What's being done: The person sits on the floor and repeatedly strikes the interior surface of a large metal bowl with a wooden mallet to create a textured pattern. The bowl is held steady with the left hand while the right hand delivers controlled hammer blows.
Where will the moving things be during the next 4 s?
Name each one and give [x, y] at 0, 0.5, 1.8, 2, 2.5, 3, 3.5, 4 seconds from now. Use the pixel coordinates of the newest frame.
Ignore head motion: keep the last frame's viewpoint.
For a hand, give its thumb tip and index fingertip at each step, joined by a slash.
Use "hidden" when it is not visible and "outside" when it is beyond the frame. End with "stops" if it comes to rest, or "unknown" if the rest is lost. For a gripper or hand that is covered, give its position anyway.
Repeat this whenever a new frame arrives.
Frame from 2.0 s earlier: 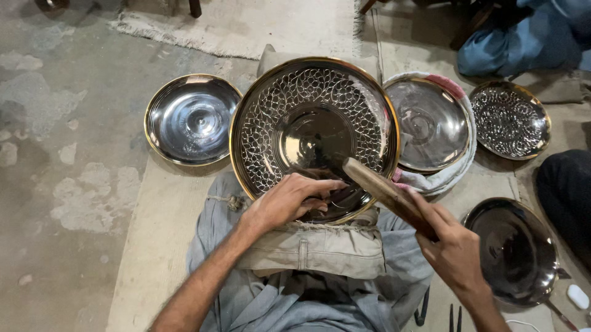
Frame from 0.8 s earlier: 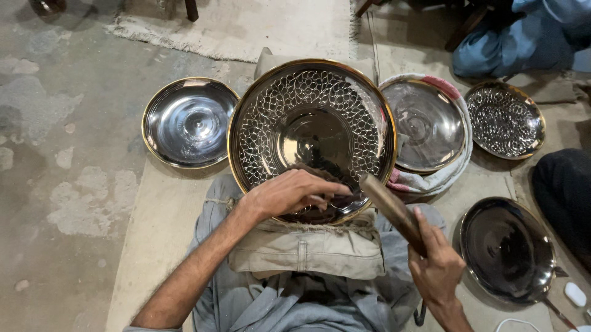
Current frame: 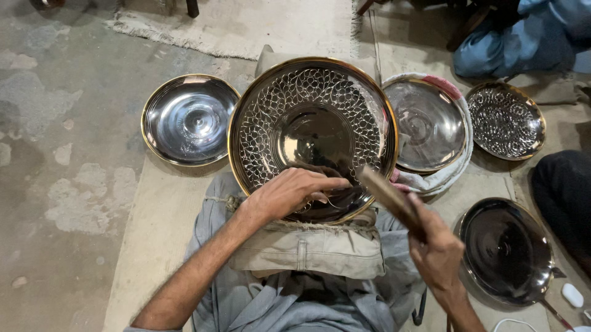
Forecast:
wooden stick mallet: [397, 207] [386, 170] [355, 121] [356, 130] [390, 138] [364, 130] [364, 129] [394, 132]
small metal chisel: [340, 189] [329, 177] [295, 173] [294, 172] [291, 176] [291, 179] [295, 170] [308, 167]
left hand: [327, 201]/[351, 182] [316, 193]/[330, 163] [308, 188]/[291, 162] [309, 190]/[291, 165] [307, 187]/[286, 167] [308, 186]/[287, 171] [311, 185]/[291, 164] [316, 184]/[304, 157]
right hand: [413, 223]/[416, 198] [421, 194]/[410, 162] [389, 153]/[371, 110] [390, 153]/[376, 113] [405, 142]/[368, 121] [382, 132]/[355, 110] [383, 131]/[350, 109] [409, 135]/[382, 114]

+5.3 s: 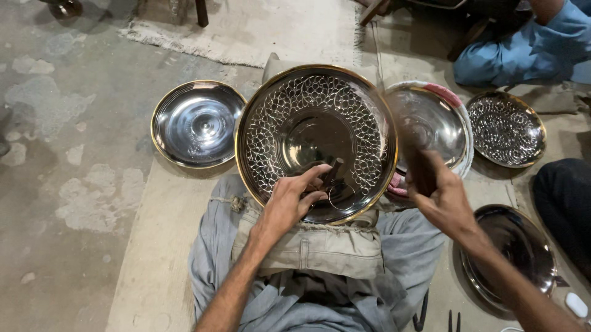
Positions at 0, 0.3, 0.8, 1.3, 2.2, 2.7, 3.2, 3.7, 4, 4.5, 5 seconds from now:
wooden stick mallet: [414, 152] [409, 158] [415, 180] [424, 214] [422, 123] [387, 134] [349, 127] [344, 125] [334, 130] [364, 134] [362, 134]
small metal chisel: [331, 174] [317, 165] [342, 186] [343, 192] [322, 169] [324, 170] [300, 173] [295, 175] stops
left hand: [324, 197]/[329, 166] [317, 182]/[319, 155] [329, 197]/[351, 176] [329, 201]/[352, 182] [319, 186]/[323, 157] [317, 190]/[322, 163] [311, 188]/[297, 160] [311, 188]/[289, 166] [309, 190]/[288, 175] [308, 186]/[286, 164] [309, 186]/[291, 168]
right hand: [409, 183]/[413, 147] [422, 204]/[427, 173] [398, 220]/[412, 203] [405, 221]/[418, 214] [414, 180]/[434, 139] [405, 180]/[408, 130] [385, 150]/[367, 109] [376, 135]/[345, 107] [381, 151]/[353, 112] [390, 140]/[351, 116] [373, 133]/[343, 116]

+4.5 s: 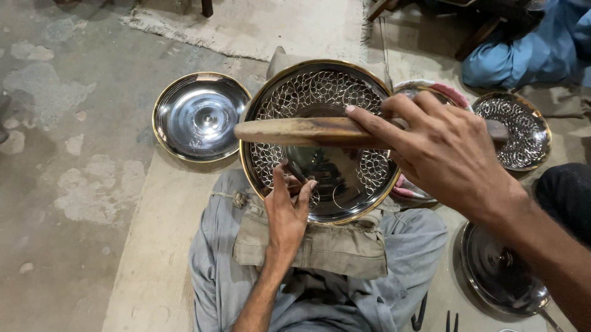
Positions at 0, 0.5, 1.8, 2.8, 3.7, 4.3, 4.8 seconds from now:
wooden stick mallet: [369, 132] [368, 133] [397, 142] [395, 214] [403, 227] [422, 210] [415, 157]
small metal chisel: [295, 172] [298, 174] [316, 161] [342, 193] [342, 195] [343, 183] [329, 164]
left hand: [310, 182]/[289, 160] [311, 183]/[293, 164] [317, 183]/[316, 150] [326, 199]/[353, 186] [327, 195]/[357, 186] [325, 191]/[350, 172] [320, 182]/[328, 153]
right hand: [396, 139]/[357, 114] [379, 132]/[349, 113] [421, 194]/[425, 148] [405, 240]/[413, 226] [397, 245]/[407, 227] [409, 228]/[424, 212] [419, 191]/[442, 156]

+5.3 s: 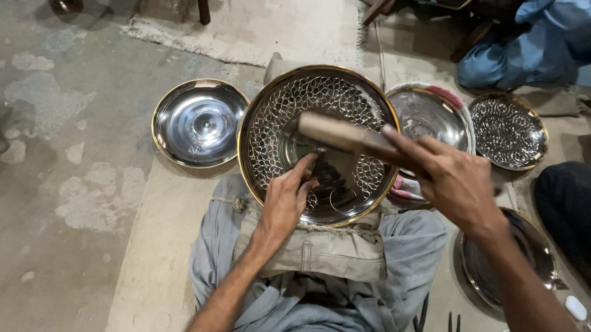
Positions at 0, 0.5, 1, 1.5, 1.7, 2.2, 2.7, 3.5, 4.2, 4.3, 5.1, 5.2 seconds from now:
wooden stick mallet: [388, 150] [394, 149] [354, 123] [387, 140] [410, 143] [391, 244] [386, 249] [395, 255] [419, 191] [407, 183] [410, 179] [395, 154]
small metal chisel: [315, 166] [293, 170] [293, 173] [274, 174] [214, 183] hidden hidden [262, 189] [316, 183] [319, 183] [320, 186] [324, 183]
left hand: [309, 181]/[314, 154] [305, 179]/[293, 157] [307, 183]/[288, 167] [293, 175]/[276, 163] [238, 185]/[216, 177] [217, 249]/[215, 258] [219, 260]/[221, 268] [277, 193]/[256, 169] [323, 204]/[315, 173] [324, 204]/[316, 173] [323, 203]/[323, 174] [325, 202]/[324, 172]
right hand: [414, 167]/[392, 134] [402, 162]/[373, 132] [388, 144]/[365, 102] [394, 143]/[364, 124] [422, 184]/[423, 149] [369, 261]/[384, 236] [368, 256]/[378, 238] [381, 252]/[383, 247] [419, 230]/[432, 195] [415, 222]/[423, 181] [420, 199]/[402, 157] [415, 197]/[412, 144]

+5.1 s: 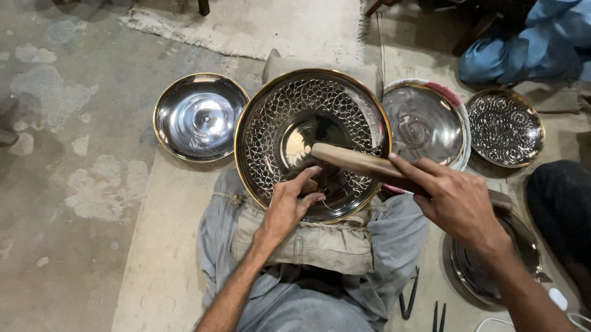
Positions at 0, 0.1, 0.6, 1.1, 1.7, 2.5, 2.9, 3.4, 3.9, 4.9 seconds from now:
wooden stick mallet: [404, 175] [390, 151] [402, 149] [401, 156] [402, 158] [394, 149] [402, 154] [366, 139] [372, 140] [387, 144]
small metal chisel: [318, 180] [321, 177] [327, 179] [330, 180] [313, 181] [303, 181] [307, 180] [304, 182] stops
left hand: [320, 196]/[320, 168] [321, 196]/[321, 166] [326, 199]/[327, 169] [325, 201]/[328, 171] [317, 198]/[311, 171] [318, 198]/[303, 174] stops
right hand: [413, 195]/[398, 154] [408, 193]/[406, 142] [411, 192]/[416, 146] [410, 197]/[410, 149] [405, 172]/[383, 148] [390, 173]/[360, 137] [411, 156]/[378, 143] [388, 161]/[364, 127] [387, 156]/[369, 125] [390, 145]/[352, 131]

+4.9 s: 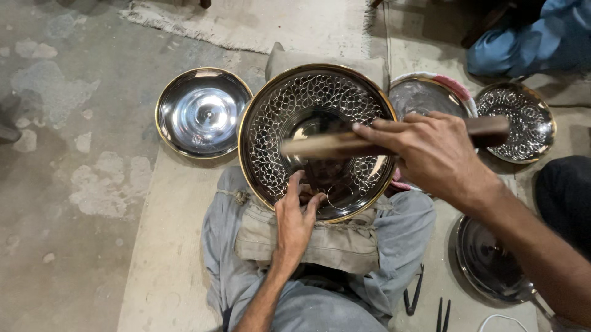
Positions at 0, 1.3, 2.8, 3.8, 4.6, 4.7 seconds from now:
wooden stick mallet: [392, 140] [415, 164] [435, 205] [321, 235] [477, 233] [486, 232]
small metal chisel: [307, 180] [324, 181] [306, 162] [268, 162] [343, 177] [346, 182]
left hand: [320, 195]/[306, 169] [325, 195]/[321, 168] [309, 182]/[306, 153] [277, 180]/[266, 151] [335, 198]/[343, 167] [339, 200]/[352, 171]
right hand: [396, 141]/[357, 127] [413, 182]/[393, 150] [414, 223]/[426, 208] [347, 261]/[336, 227] [372, 233]/[386, 228] [376, 235]/[386, 232]

